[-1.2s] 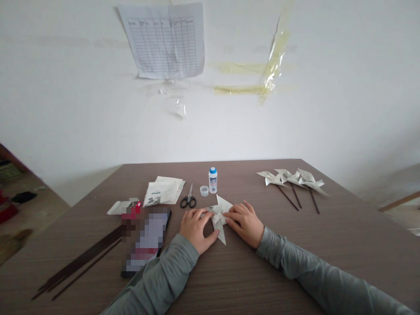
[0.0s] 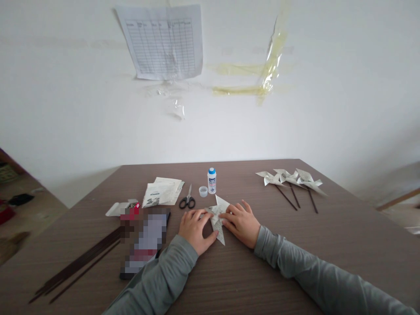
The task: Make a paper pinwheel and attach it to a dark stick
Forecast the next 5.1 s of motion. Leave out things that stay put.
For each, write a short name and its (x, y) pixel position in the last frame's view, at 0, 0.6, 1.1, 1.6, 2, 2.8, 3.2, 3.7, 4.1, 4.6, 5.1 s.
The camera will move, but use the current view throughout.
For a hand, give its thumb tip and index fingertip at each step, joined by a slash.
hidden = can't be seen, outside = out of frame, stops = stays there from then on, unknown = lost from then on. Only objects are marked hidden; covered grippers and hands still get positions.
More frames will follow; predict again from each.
left hand: (214, 231)/(212, 216) (214, 232)/(212, 217) (215, 232)/(213, 217) (213, 232)/(213, 217) (213, 232)/(213, 217) (203, 227)/(211, 210) (205, 223)/(211, 209) (215, 227)/(215, 214) (213, 229)/(216, 217) stops
right hand: (222, 220)/(215, 220) (224, 218)/(216, 218) (222, 219)/(216, 217) (223, 219)/(217, 220) (223, 219)/(216, 219) (231, 216)/(223, 217) (230, 222)/(225, 225) (228, 219)/(218, 215) stops

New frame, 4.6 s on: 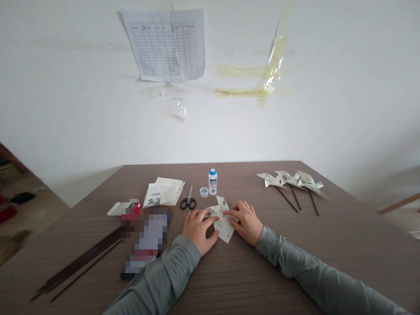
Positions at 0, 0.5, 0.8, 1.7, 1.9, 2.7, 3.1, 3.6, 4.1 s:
folded paper pinwheel head: (222, 218) (222, 218) (222, 218) (221, 218) (221, 218) (217, 219) stops
white glue bottle with blue top: (213, 182) (213, 182) (213, 182) (213, 182) (213, 182) (213, 182) (210, 182) (222, 181) (244, 193)
left hand: (213, 231)/(218, 219) (213, 231)/(218, 219) (213, 232)/(218, 219) (213, 231)/(216, 217) (214, 231)/(216, 218) (203, 233)/(206, 214) (201, 230)/(202, 215) (200, 230)/(199, 215) (205, 230)/(204, 217)
right hand: (227, 217)/(220, 214) (227, 217)/(220, 215) (227, 217)/(220, 213) (227, 222)/(221, 217) (227, 224)/(222, 220) (224, 192)/(212, 186) (216, 188)/(202, 183) (227, 185)/(213, 179) (235, 193)/(234, 180)

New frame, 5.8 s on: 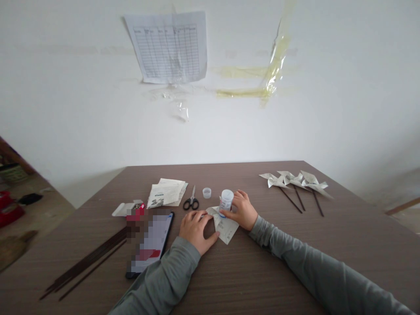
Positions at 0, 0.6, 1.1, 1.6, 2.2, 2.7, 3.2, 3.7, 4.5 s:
white glue bottle with blue top: (226, 202) (241, 194) (238, 193) (237, 190) (236, 190) (226, 184) (222, 183) (218, 182) (218, 182)
right hand: (218, 211)/(225, 212) (230, 197)/(228, 191) (234, 194)/(231, 184) (236, 193)/(235, 194) (232, 196)/(237, 189) (223, 192)/(224, 184) unknown

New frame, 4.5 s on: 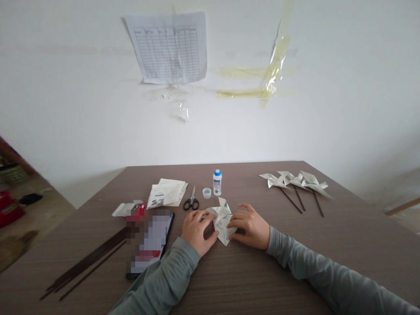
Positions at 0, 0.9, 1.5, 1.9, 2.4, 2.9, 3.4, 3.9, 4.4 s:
right hand: (227, 236)/(225, 231) (235, 228)/(221, 229) (228, 220)/(226, 221) (229, 222)/(225, 223) (229, 224)/(224, 224) stops

